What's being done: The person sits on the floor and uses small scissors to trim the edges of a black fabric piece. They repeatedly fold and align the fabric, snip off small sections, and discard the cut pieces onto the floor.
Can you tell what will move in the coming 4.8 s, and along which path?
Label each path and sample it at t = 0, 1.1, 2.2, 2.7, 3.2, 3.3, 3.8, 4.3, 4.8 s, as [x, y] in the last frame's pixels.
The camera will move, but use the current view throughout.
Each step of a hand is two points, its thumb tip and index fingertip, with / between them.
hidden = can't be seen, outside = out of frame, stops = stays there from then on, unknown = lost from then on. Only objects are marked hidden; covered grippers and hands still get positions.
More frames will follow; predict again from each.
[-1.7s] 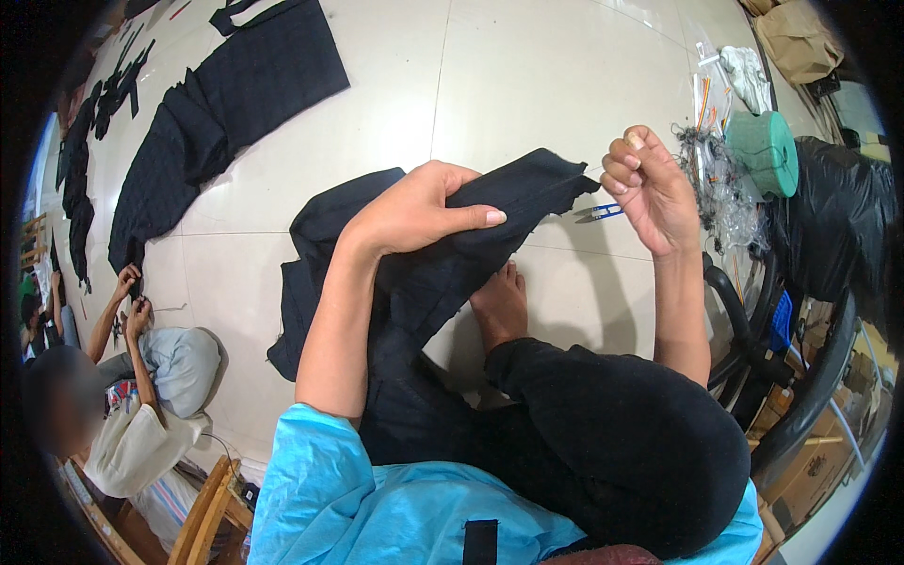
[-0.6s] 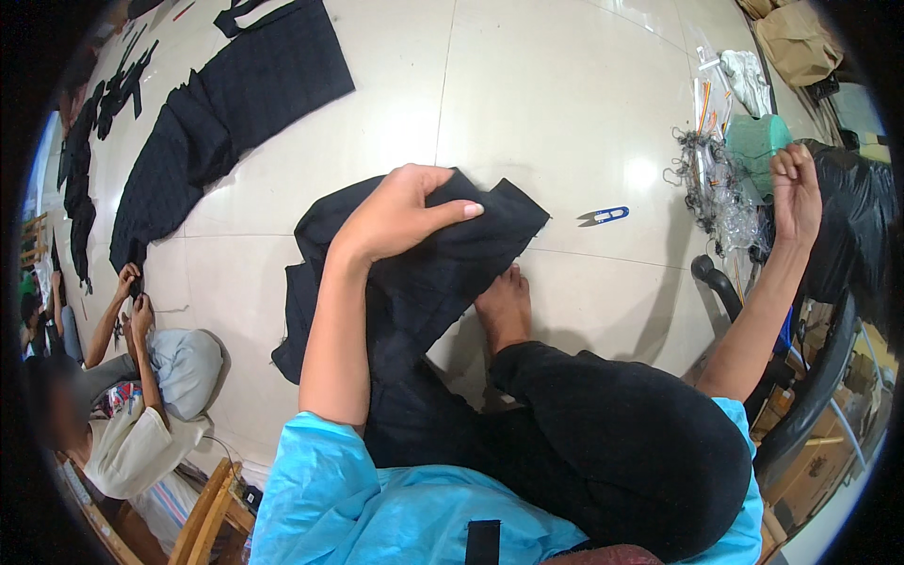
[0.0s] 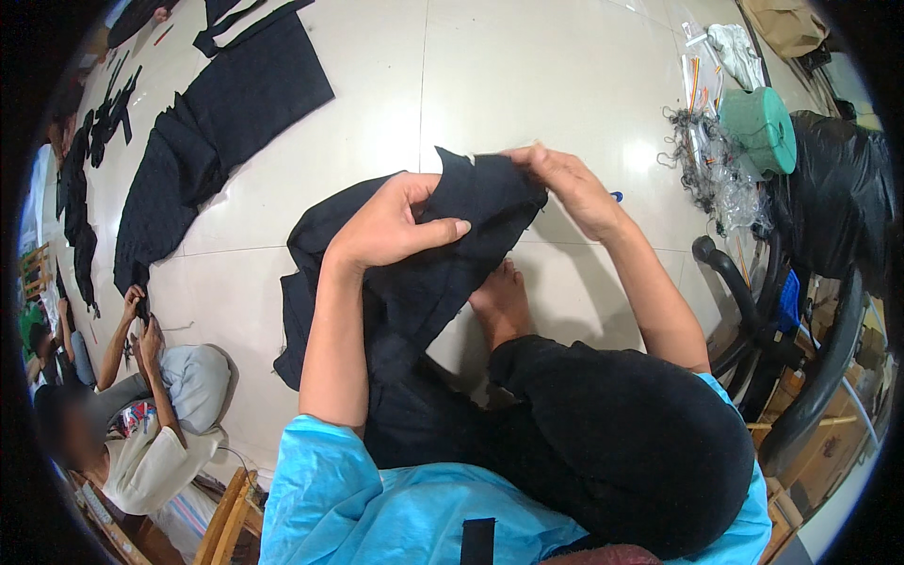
black fabric piece: [417, 282] [418, 298] [422, 304] stops
left hand: [459, 231]/[470, 207] [477, 160]/[464, 185] [497, 175]/[487, 186] [499, 176]/[489, 187] [492, 169]/[475, 194] stops
right hand: [526, 152]/[507, 159] [522, 198]/[533, 163] [546, 174]/[541, 178] [520, 200]/[515, 196] [529, 192]/[525, 192] [531, 188]/[527, 189] [536, 178]/[534, 178] [584, 132]/[574, 128] [525, 185]/[522, 187]

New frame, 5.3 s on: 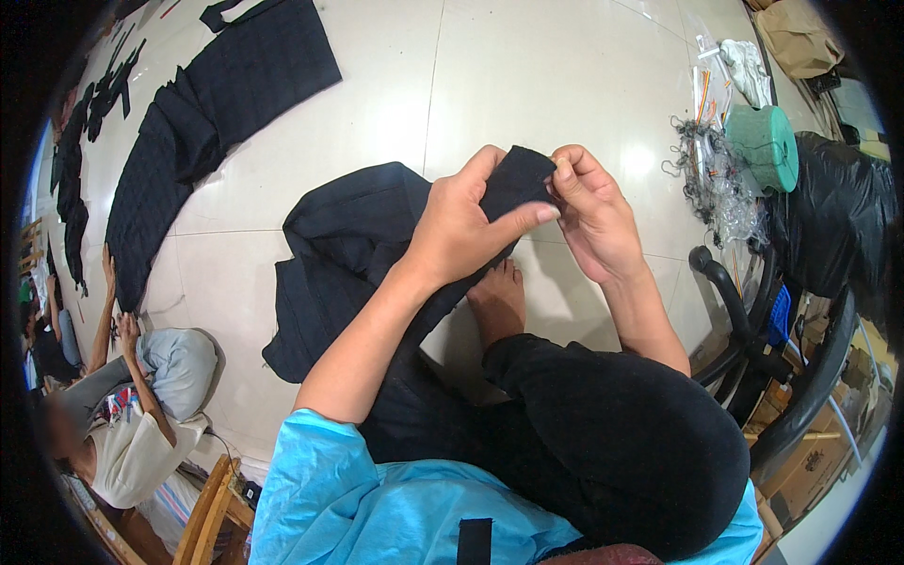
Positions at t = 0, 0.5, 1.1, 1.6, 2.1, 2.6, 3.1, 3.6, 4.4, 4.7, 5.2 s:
left hand: [533, 193]/[515, 178] [527, 185]/[524, 182] [503, 156]/[521, 180] [506, 165]/[517, 185] [515, 168]/[516, 171] [507, 167]/[506, 180] [492, 143]/[486, 155] [516, 169]/[508, 176] [521, 172]/[511, 178] [518, 168]/[509, 179] [532, 199]/[524, 189]
right hand: [564, 163]/[554, 170] [580, 143]/[580, 141] [687, 140]/[702, 134] [577, 179]/[576, 181] [736, 143]/[737, 134] [522, 186]/[521, 194] [533, 187]/[525, 196] [524, 203]/[520, 203] [539, 191]/[533, 194] [547, 186]/[542, 184] [545, 182]/[542, 180]

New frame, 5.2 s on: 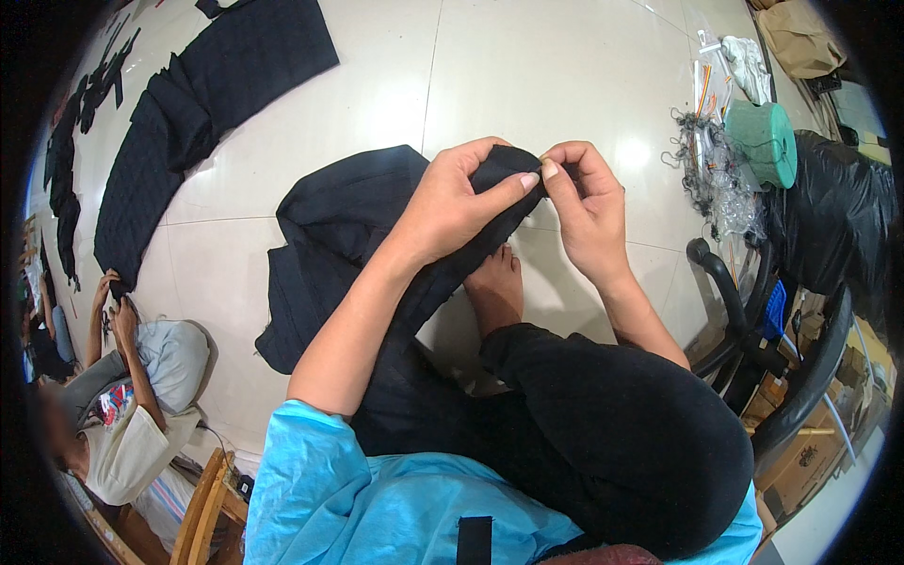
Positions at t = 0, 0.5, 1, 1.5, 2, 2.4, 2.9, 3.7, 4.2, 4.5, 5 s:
black fabric piece: [427, 285] [427, 285] [426, 285] [426, 282] [424, 280] [419, 276] [413, 273] [412, 271] [406, 262] [402, 255] [397, 252]
left hand: [533, 184]/[524, 174] [530, 171]/[518, 165] [529, 173]/[523, 173] [536, 189]/[524, 169] [529, 192]/[518, 175] [516, 197]/[504, 174] [484, 206]/[478, 174] [472, 201]/[453, 189] [437, 198]/[426, 187] [436, 192]/[424, 184] [427, 188]/[420, 180]
right hand: [547, 167]/[543, 165] [546, 164]/[542, 162] [545, 159]/[535, 152] [550, 158]/[544, 162] [553, 151]/[549, 158] [558, 151]/[552, 158] [556, 144]/[548, 157] [567, 137]/[567, 149] [554, 125]/[554, 134] [576, 122]/[577, 124] [605, 118]/[612, 112]

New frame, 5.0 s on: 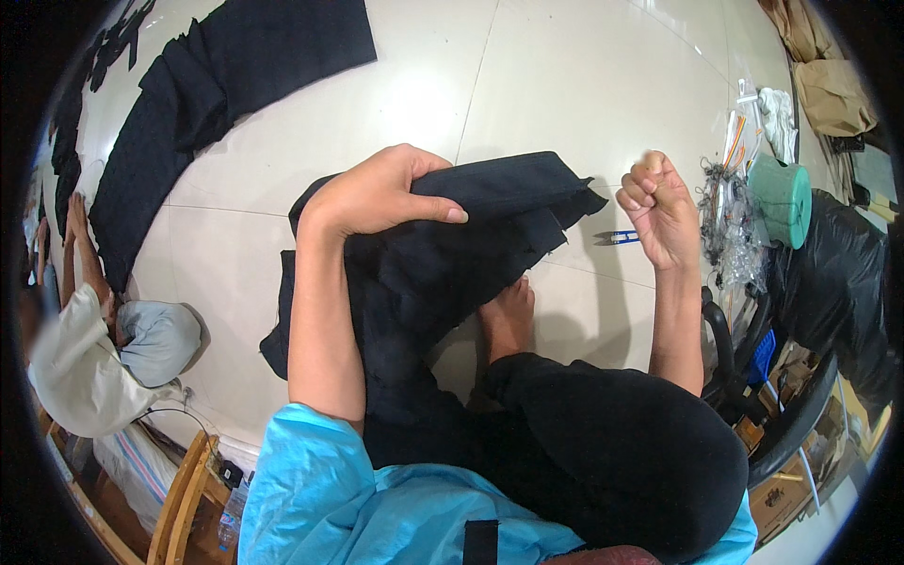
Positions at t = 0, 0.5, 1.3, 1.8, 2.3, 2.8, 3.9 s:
left hand: [461, 219]/[452, 205] [473, 212]/[461, 200] [459, 223]/[452, 207] [472, 228]/[470, 209] [480, 228]/[476, 210] [496, 223]/[486, 207] [470, 233]/[471, 214]
right hand: [648, 173]/[656, 168] [696, 158]/[690, 161] [575, 193]/[609, 215] [661, 196]/[683, 217] [746, 208]/[757, 230] [731, 161]/[719, 173] [699, 179]/[722, 209]

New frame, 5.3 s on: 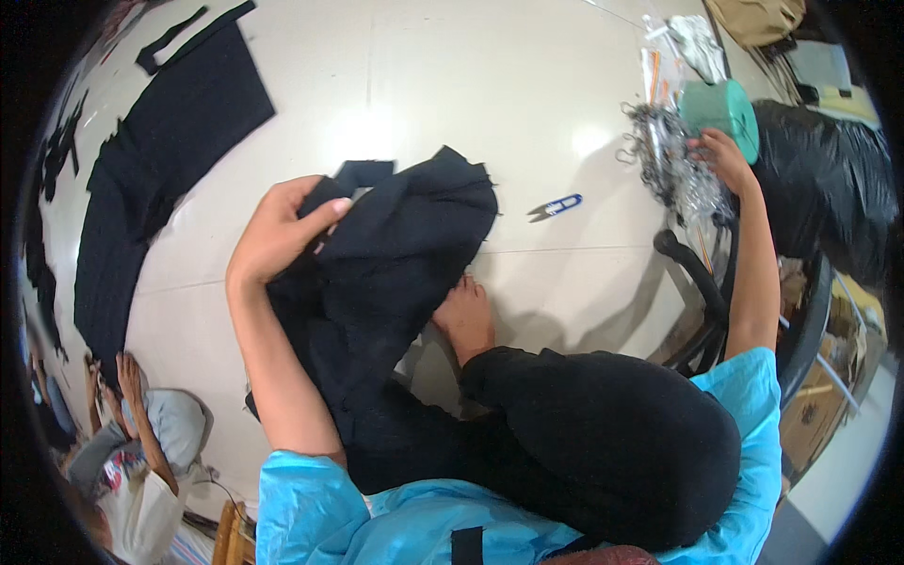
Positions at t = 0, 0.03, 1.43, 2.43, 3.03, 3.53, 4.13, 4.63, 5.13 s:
black fabric piece: [374, 294] [378, 283] [383, 283] [383, 285] [383, 288] [361, 311] [371, 305] stops
left hand: [354, 209]/[345, 216] [352, 198]/[343, 211] [364, 190]/[357, 195] [371, 189]/[364, 193] [376, 181]/[379, 188] [393, 167]/[400, 164] [412, 167]/[415, 181] [420, 168]/[417, 177] [424, 167]/[405, 186]
right hand: [707, 136]/[700, 135] [702, 136]/[696, 131] [735, 110]/[733, 97] [738, 106]/[732, 104] [679, 105]/[677, 85] [402, 242]/[403, 224] [437, 196]/[442, 191] [442, 193]/[441, 192] [443, 189]/[442, 191]

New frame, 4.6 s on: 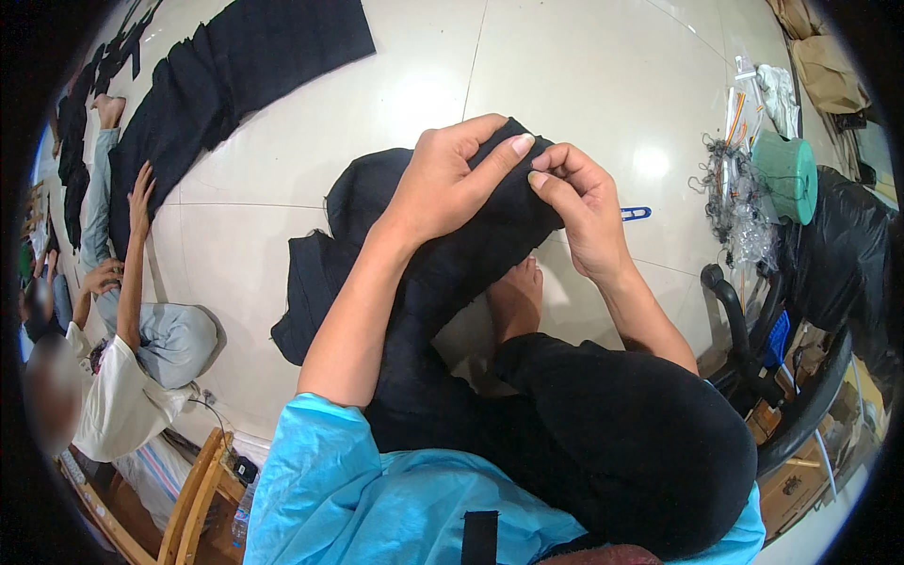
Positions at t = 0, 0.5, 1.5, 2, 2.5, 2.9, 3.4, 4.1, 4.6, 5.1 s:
left hand: [520, 145]/[510, 153] [527, 145]/[498, 159] [532, 165]/[521, 167] [533, 164]/[524, 164] [532, 164]/[523, 164] [527, 169]/[508, 174] [512, 174]/[500, 172] [510, 175]/[496, 170] [504, 188]/[485, 183] [501, 183]/[480, 182]
right hand: [535, 175]/[533, 174] [538, 171]/[537, 173] [567, 148]/[562, 145] [544, 161]/[537, 146] [565, 146]/[558, 152] [568, 143]/[567, 149] [593, 114]/[579, 125] [617, 91]/[614, 103] [549, 146]/[597, 164] [705, 90]/[720, 118]

